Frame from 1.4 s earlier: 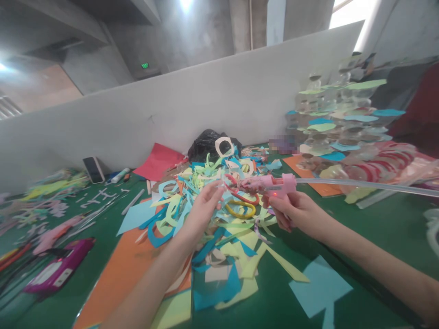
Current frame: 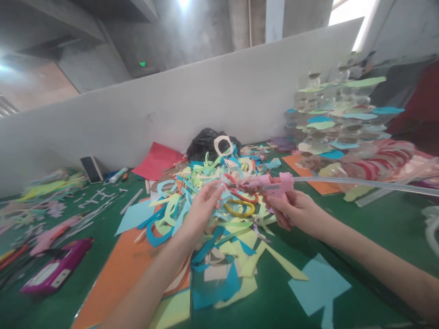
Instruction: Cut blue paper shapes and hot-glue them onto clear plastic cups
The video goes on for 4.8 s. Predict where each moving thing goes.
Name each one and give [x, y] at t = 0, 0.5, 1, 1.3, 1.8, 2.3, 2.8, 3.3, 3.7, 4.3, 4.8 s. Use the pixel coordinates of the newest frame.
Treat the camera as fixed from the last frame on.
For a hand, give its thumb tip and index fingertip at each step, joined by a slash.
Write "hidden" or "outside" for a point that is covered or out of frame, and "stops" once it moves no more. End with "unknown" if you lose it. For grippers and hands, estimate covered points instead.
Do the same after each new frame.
pink hot glue gun: [276, 184] [276, 183] [278, 182] [277, 191] [282, 193] stops
small clear plastic cup: [224, 180] [221, 180] [206, 181] [201, 181] [195, 184] [194, 182] [216, 179] [221, 184] [224, 186] stops
light blue paper piece: [224, 197] [224, 197] [224, 197] [224, 197] [224, 197] [216, 187] [242, 175] [235, 179] [233, 180] stops
left hand: [224, 186]/[224, 183] [221, 185]/[220, 182] [210, 178]/[207, 177] [202, 177]/[202, 176] [195, 174]/[197, 175] [193, 174]/[196, 175] [218, 182]/[217, 179] [226, 187]/[225, 182] [230, 188]/[227, 185] stops
right hand: [264, 196]/[273, 213] [265, 196]/[272, 212] [278, 191]/[283, 194] [286, 197]/[291, 198] [229, 198]/[224, 193] [230, 193]/[226, 198] [250, 168]/[247, 172] [240, 168]/[239, 173] [238, 172]/[236, 171] [236, 173]/[236, 175] [234, 173]/[233, 177]

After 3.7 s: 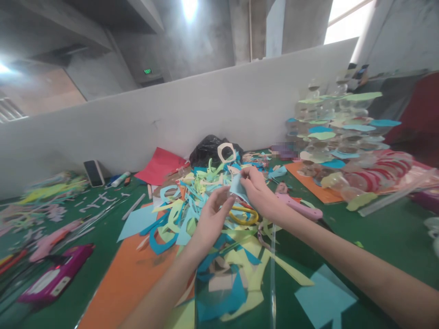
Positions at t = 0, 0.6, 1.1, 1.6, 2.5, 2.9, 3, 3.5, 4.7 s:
left hand: [236, 195]/[232, 192] [237, 196]/[232, 192] [236, 197]/[232, 190] [237, 198]/[233, 190] [229, 195]/[224, 192] [231, 194]/[223, 194] stops
right hand: [243, 179]/[241, 179] [241, 181]/[241, 183] [240, 181]/[238, 184] [239, 184]/[237, 186] [240, 216]/[232, 189] [244, 208]/[237, 186] [246, 207]/[239, 186] [246, 207]/[236, 188] [247, 202]/[238, 185]

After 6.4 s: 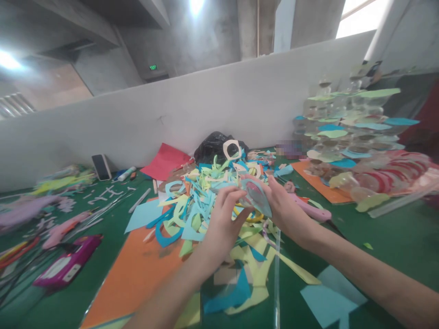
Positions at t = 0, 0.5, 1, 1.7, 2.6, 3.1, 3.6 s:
light blue paper piece: [257, 196] [257, 197] [257, 197] [253, 195] [236, 188] [218, 179] hidden
scissors with yellow and red handles: [252, 217] [252, 217] [252, 217] [252, 217] [252, 217] [242, 203] [243, 197]
left hand: [248, 207]/[249, 197] [247, 208]/[254, 198] [246, 208]/[253, 199] [242, 205]/[243, 200] [234, 190]/[230, 183] [221, 182]/[216, 177] unknown
right hand: [262, 187]/[242, 175] [263, 173]/[240, 174] [263, 175]/[243, 175] [249, 187]/[241, 181] [261, 181]/[256, 181] [248, 209]/[248, 205] [257, 206]/[250, 202]

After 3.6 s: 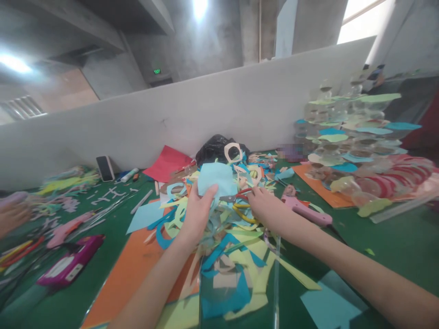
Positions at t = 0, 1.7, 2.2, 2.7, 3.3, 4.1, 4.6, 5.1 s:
light blue paper piece: hidden [204, 178] [208, 179] [210, 179] [212, 179] [210, 181] [215, 184] [214, 183]

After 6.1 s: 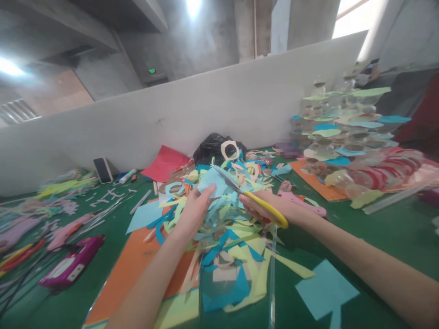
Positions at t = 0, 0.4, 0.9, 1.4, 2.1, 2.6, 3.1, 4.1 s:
left hand: [217, 183]/[218, 184] [211, 181]/[208, 182] [215, 182]/[213, 182] [215, 182]/[212, 186] [214, 181]/[211, 182] [212, 181]/[211, 184] [214, 183]/[212, 186] unknown
right hand: [234, 199]/[256, 213] [236, 202]/[254, 209] [239, 202]/[251, 211] [240, 203]/[254, 213] [236, 193]/[262, 210] [241, 205]/[254, 210] [236, 202]/[260, 210] [239, 205]/[255, 210]

